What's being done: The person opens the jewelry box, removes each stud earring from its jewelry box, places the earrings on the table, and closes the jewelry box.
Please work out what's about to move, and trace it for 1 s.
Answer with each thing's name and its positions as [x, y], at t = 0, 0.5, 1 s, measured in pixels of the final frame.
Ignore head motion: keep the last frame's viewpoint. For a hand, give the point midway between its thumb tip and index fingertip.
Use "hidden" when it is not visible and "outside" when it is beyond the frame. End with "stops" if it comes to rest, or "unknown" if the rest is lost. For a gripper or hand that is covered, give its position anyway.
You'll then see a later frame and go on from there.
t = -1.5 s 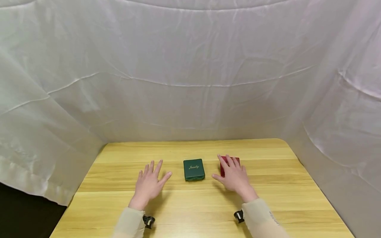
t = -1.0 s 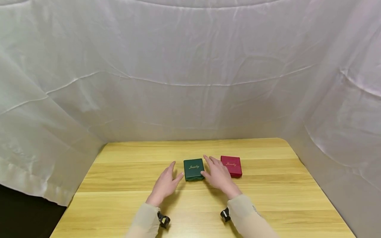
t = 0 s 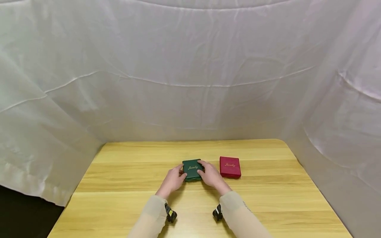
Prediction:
green jewelry box lid: [193, 169] [193, 170] [194, 178]
left hand: [186, 169] [187, 170] [187, 178]
right hand: [199, 165] [199, 167] [200, 176]

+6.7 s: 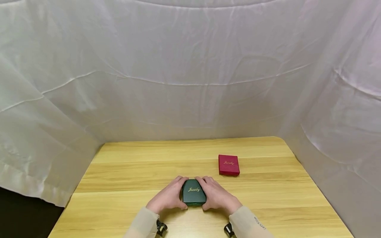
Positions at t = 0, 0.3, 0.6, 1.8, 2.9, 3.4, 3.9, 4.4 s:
green jewelry box lid: [194, 191] [194, 191] [194, 190] [194, 189] [187, 186] [171, 179] [153, 173] [148, 171]
left hand: [190, 193] [190, 192] [190, 192] [191, 190] [183, 186] [166, 180] [150, 175] [143, 173]

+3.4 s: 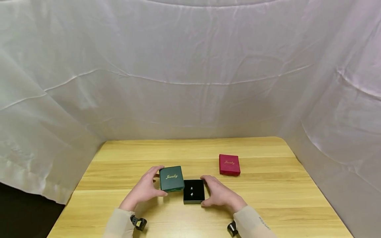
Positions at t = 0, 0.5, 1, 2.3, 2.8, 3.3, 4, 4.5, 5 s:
green jewelry box lid: [171, 178] [154, 171] [149, 170] [150, 164] stops
left hand: [167, 179] [150, 174] [144, 172] [143, 167] [156, 171] [175, 179] [190, 190] [192, 193] [193, 195]

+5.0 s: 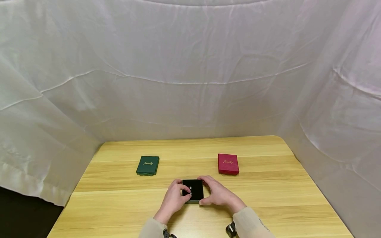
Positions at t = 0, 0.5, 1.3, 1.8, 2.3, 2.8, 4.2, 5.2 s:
small stud earring: [191, 194] [191, 194] [190, 194] [189, 196] [177, 192] [153, 191] [142, 188] hidden
left hand: [192, 195] [193, 195] [192, 196] [190, 197] [177, 192] [153, 192] [142, 187] [162, 182]

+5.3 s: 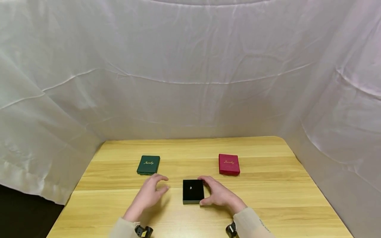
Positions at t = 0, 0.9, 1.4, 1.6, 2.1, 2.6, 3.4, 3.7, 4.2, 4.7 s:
small stud earring: [191, 188] [191, 188] [191, 188] [191, 188] [191, 188] [191, 188] [191, 188] [191, 189] [190, 190] [176, 188]
left hand: [170, 183] [191, 188] [192, 189] [192, 189] [192, 189] [191, 189] [192, 189] [192, 189] [191, 190] [177, 187]

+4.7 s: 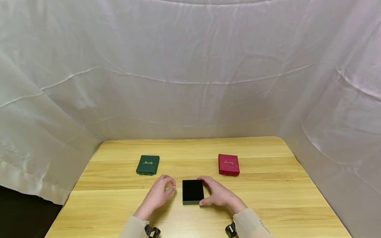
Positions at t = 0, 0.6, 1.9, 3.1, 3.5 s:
small stud earring: [176, 188] [148, 187] [139, 187] hidden hidden
left hand: [176, 187] [148, 186] [140, 187] [143, 172] [147, 167]

